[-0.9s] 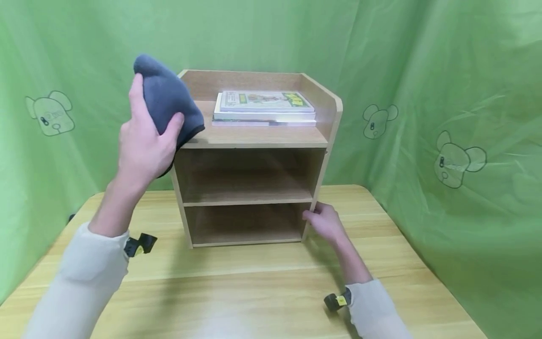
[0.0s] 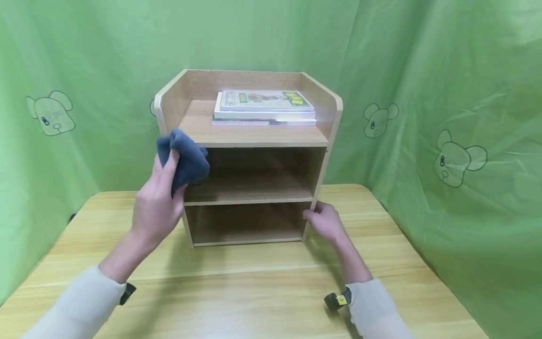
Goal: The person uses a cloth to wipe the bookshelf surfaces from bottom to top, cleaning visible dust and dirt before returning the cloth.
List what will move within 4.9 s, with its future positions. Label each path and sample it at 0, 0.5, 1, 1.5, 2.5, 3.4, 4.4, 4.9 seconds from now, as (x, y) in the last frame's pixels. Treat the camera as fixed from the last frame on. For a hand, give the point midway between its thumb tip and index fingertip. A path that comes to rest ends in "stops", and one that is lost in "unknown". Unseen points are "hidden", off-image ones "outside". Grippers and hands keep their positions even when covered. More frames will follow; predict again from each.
blue-gray cleaning cloth: (182, 159) (184, 183) (162, 123) (150, 105) (172, 165) (175, 242) (167, 211) (149, 160)
left hand: (195, 167) (188, 188) (161, 130) (146, 102) (192, 172) (206, 240) (206, 213) (186, 160)

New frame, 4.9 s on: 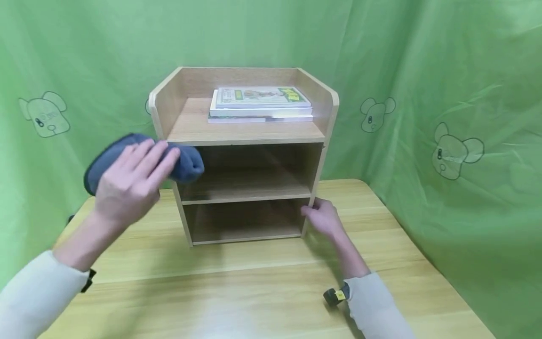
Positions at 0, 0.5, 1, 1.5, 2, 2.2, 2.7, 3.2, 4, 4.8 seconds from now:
blue-gray cleaning cloth: (144, 160) (151, 173) (169, 213) (184, 245) (178, 217) (160, 210) (151, 159) (154, 150) (173, 145) (183, 185)
left hand: (181, 159) (182, 169) (199, 209) (212, 240) (206, 214) (202, 202) (184, 147) (180, 137) (192, 142) (193, 183)

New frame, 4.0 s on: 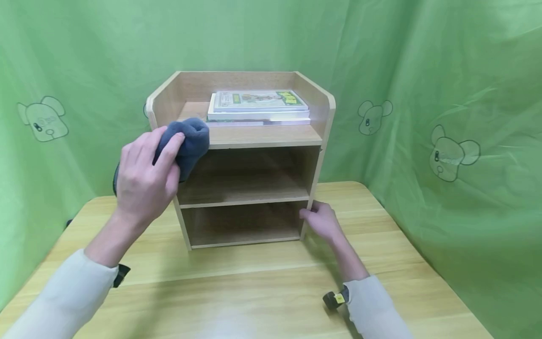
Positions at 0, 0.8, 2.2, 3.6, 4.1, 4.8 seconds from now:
blue-gray cleaning cloth: (170, 149) (181, 188) (182, 155) (258, 148) (184, 153) (182, 152)
left hand: (190, 146) (191, 186) (217, 145) (291, 150) (221, 150) (218, 148)

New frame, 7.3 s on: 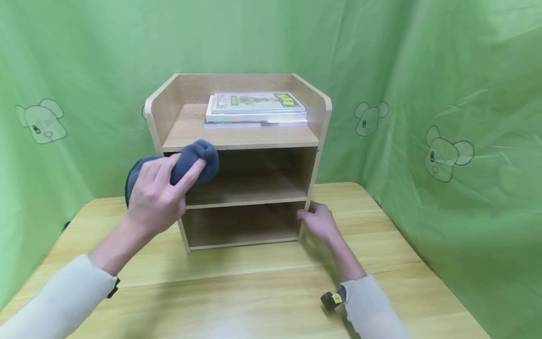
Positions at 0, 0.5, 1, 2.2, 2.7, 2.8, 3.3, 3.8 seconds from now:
blue-gray cleaning cloth: (173, 169) (181, 213) (174, 212) (219, 206) (270, 202) (270, 202) (262, 202) (203, 205)
left hand: (206, 170) (213, 215) (211, 212) (257, 206) (309, 208) (310, 208) (300, 208) (245, 210)

